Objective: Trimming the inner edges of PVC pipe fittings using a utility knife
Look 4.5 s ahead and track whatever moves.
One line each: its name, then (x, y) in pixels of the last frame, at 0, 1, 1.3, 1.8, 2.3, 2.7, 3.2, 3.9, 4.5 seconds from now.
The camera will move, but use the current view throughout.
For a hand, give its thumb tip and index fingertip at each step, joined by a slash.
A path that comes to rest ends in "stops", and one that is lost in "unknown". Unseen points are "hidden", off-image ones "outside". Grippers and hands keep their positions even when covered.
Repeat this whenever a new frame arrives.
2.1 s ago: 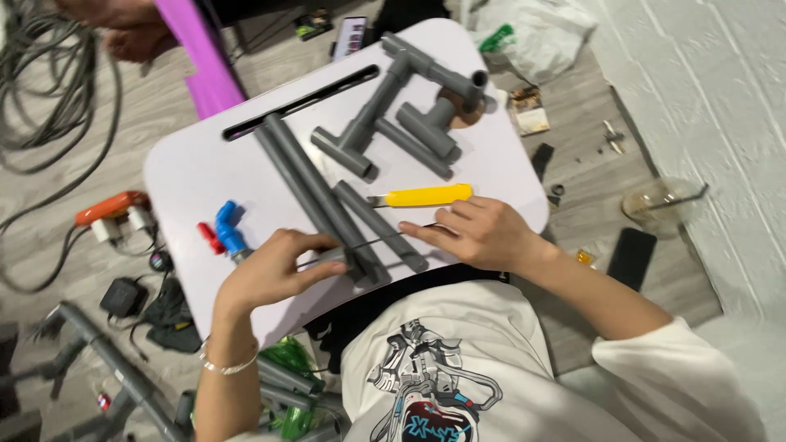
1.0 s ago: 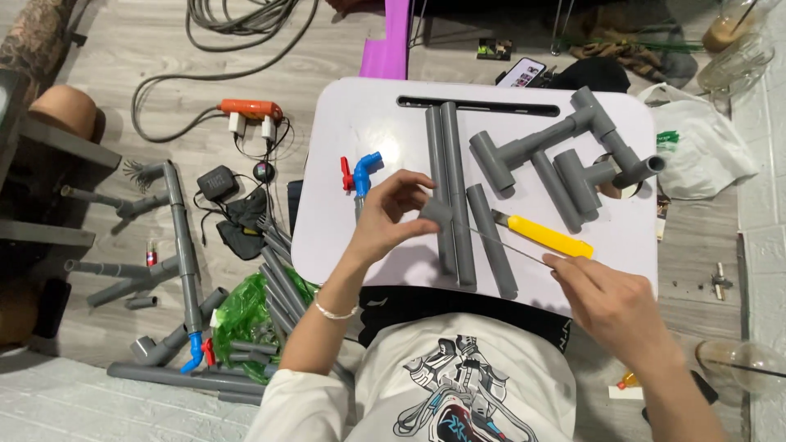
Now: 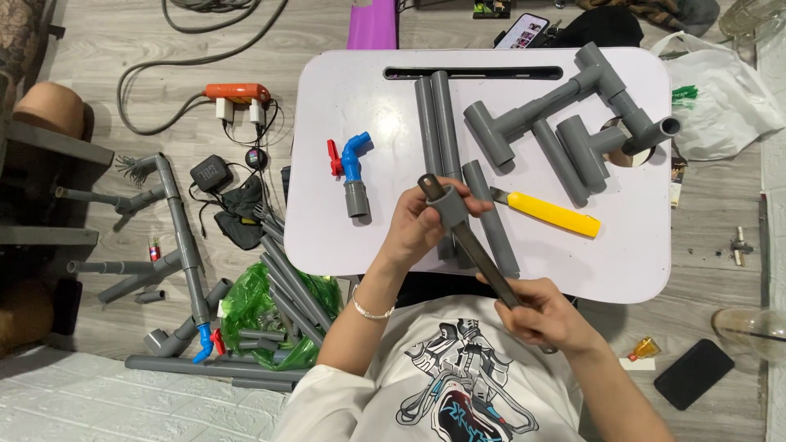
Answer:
short gray PVC coupling: (448, 207) (452, 199) (450, 212) (455, 220) (466, 217) (466, 229) (485, 248) (428, 245) (439, 206)
dark metal hacksaw blade: (484, 262) (479, 264) (486, 257) (489, 238) (483, 258) (494, 255) (489, 253) (496, 248) (502, 243)
left hand: (431, 216)/(467, 192) (451, 208)/(466, 181) (455, 223)/(462, 193) (472, 236)/(471, 204) (478, 234)/(485, 200) (471, 246)/(485, 217) (493, 273)/(505, 230) (414, 264)/(452, 224) (422, 208)/(451, 192)
right hand: (513, 310)/(478, 280) (499, 287)/(469, 270) (504, 294)/(481, 294) (528, 261)/(514, 236) (478, 286)/(482, 249) (499, 294)/(502, 252) (503, 280)/(490, 258) (548, 290)/(532, 276) (558, 291)/(526, 251)

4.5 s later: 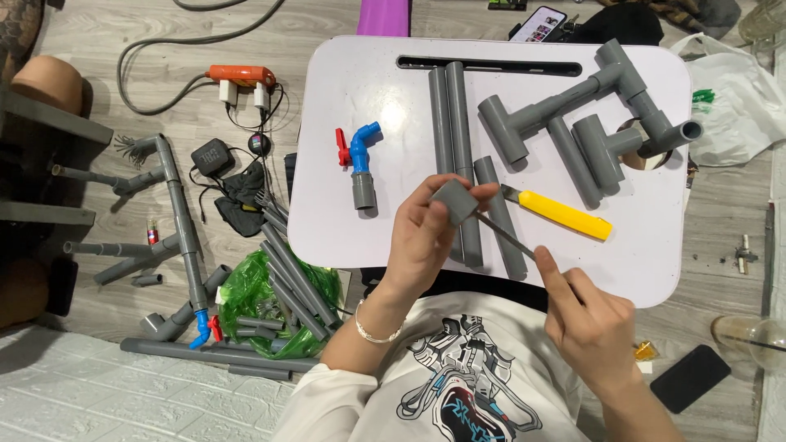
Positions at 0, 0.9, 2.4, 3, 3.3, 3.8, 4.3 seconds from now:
short gray PVC coupling: (454, 201) (460, 209) (500, 239) (477, 211) (473, 216) (472, 212) (463, 208)
dark metal hacksaw blade: (513, 242) (505, 259) (494, 232) (476, 213) (493, 228) (489, 228) (479, 231)
left hand: (438, 203)/(467, 187) (447, 221)/(473, 195) (500, 258)/(517, 221) (468, 220)/(497, 197) (463, 230)/(489, 201) (463, 225)/(489, 199) (457, 222)/(480, 191)
right hand: (568, 293)/(539, 252) (525, 295)/(521, 259) (522, 274)/(512, 252) (494, 257)/(483, 227) (502, 242)/(495, 222) (494, 243)/(483, 247) (489, 244)/(478, 251)

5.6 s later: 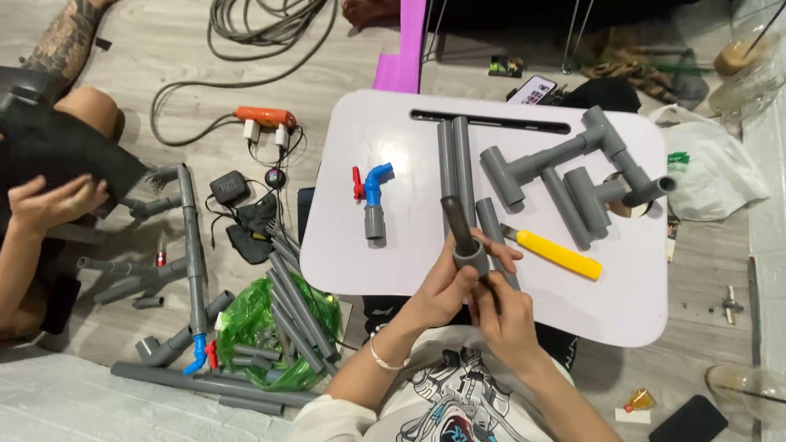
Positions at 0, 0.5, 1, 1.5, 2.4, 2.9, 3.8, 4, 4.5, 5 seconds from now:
short gray PVC coupling: (470, 258) (458, 260) (468, 251) (449, 228) (466, 230) (465, 242) (468, 258) (469, 258) (469, 246) (467, 242)
dark metal hacksaw blade: (478, 274) (456, 259) (476, 268) (469, 263) (478, 264) (479, 270) (476, 282) (481, 284) (487, 272) (479, 269)
left hand: (469, 271)/(488, 251) (470, 286)/(481, 253) (468, 266)/(483, 244) (447, 235)/(463, 217) (465, 235)/(478, 219) (464, 242)/(480, 227) (462, 254)/(486, 244) (459, 257)/(484, 247) (463, 249)/(481, 230) (466, 245)/(485, 224)
right hand: (480, 284)/(475, 291) (484, 287)/(475, 297) (480, 275)/(468, 278) (475, 268)/(461, 276) (480, 268)/(467, 274) (481, 272)/(469, 274) (485, 292)/(464, 290) (489, 286)/(469, 279) (494, 279)/(483, 269) (488, 277)/(478, 269)

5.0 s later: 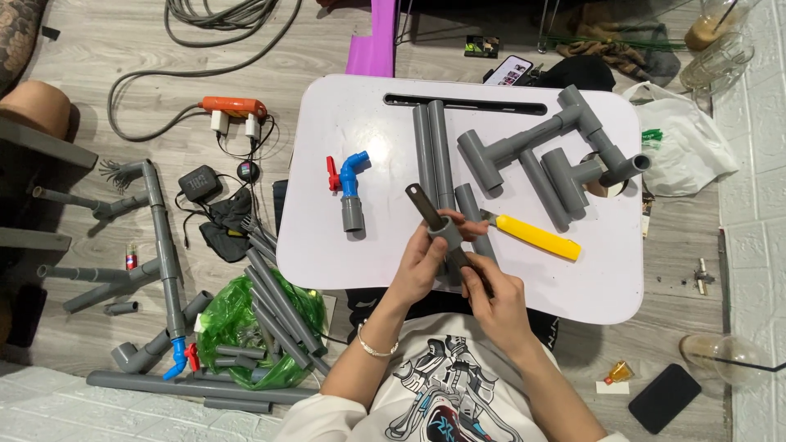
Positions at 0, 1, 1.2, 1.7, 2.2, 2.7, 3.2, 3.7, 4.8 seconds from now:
short gray PVC coupling: (446, 235) (445, 256) (448, 255) (439, 250) (443, 247) (451, 242) (451, 246) (427, 240) (453, 247)
dark metal hacksaw blade: (461, 260) (466, 277) (458, 269) (456, 273) (459, 269) (466, 268) (454, 250) (449, 274) (455, 247)
left hand: (445, 238)/(464, 215) (448, 272)/(465, 244) (442, 270)/(463, 245) (435, 259)/(455, 234) (438, 258)/(459, 234) (450, 255)/(467, 231) (452, 259)/(465, 234) (430, 250)/(448, 228) (464, 261)/(473, 240)
right hand: (470, 268)/(459, 260) (467, 282)/(460, 279) (467, 284)/(459, 282) (463, 282)/(451, 285) (463, 275)/(454, 283) (467, 274)/(458, 283) (463, 275)/(452, 284) (454, 282)/(444, 290) (464, 286)/(458, 287)

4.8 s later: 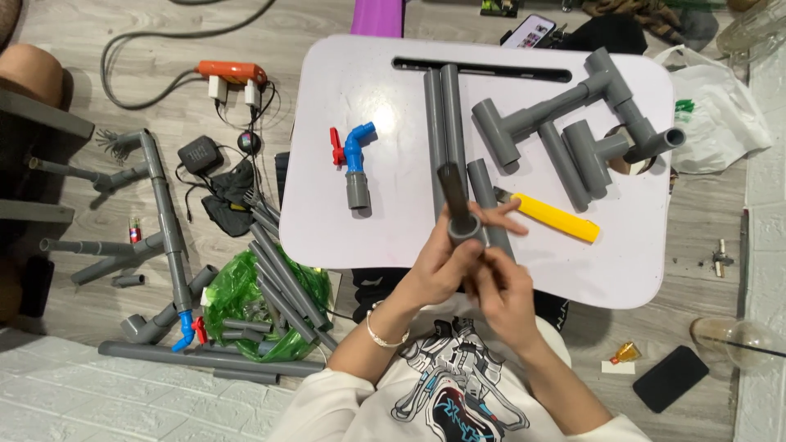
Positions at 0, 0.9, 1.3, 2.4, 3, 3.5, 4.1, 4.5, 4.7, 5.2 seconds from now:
short gray PVC coupling: (465, 233) (476, 255) (463, 238) (459, 217) (486, 249) (488, 235) (462, 260) (467, 240) (468, 233) (467, 256)
dark metal hacksaw blade: (465, 230) (479, 274) (460, 231) (472, 235) (486, 242) (483, 228) (453, 246) (465, 235) (481, 237) (463, 253)
left hand: (477, 249)/(487, 226) (478, 274)/(501, 257) (475, 250)/(483, 233) (460, 229)/(478, 199) (487, 275)/(503, 225) (485, 256)/(494, 220) (453, 282)/(499, 263) (467, 264)/(469, 221) (474, 256)/(479, 213) (471, 288)/(500, 255)
right hand: (474, 271)/(467, 272) (471, 285)/(462, 295) (481, 259)/(479, 262) (477, 242)/(469, 261) (489, 261)/(482, 277) (493, 253)/(484, 265) (464, 282)/(462, 294) (476, 260)/(468, 273) (491, 241)/(481, 249) (466, 278)/(463, 297)

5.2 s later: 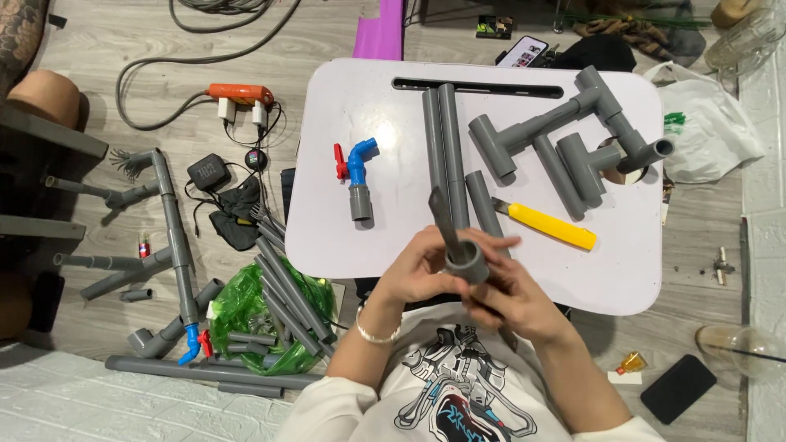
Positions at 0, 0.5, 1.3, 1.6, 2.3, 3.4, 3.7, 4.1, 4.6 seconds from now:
short gray PVC coupling: (467, 262) (478, 232) (474, 263) (470, 241) (479, 249) (467, 242) (473, 250) (476, 257) (470, 252)
dark metal hacksaw blade: (464, 260) (485, 247) (472, 264) (475, 240) (476, 250) (472, 234) (475, 247) (473, 258) (469, 247)
left hand: (471, 292)/(498, 260) (482, 259)/(478, 216) (469, 285)/(486, 238) (494, 272)/(488, 221) (475, 270)/(482, 228) (496, 264)/(486, 222) (503, 271)/(497, 237) (480, 294)/(491, 241) (499, 265)/(481, 229)
right hand: (467, 285)/(465, 303) (489, 253)/(483, 265) (478, 283)/(473, 296) (506, 244)/(496, 245) (483, 270)/(476, 283) (496, 245)/(488, 249) (481, 265)/(482, 280) (480, 284)/(472, 292) (487, 261)/(489, 252)

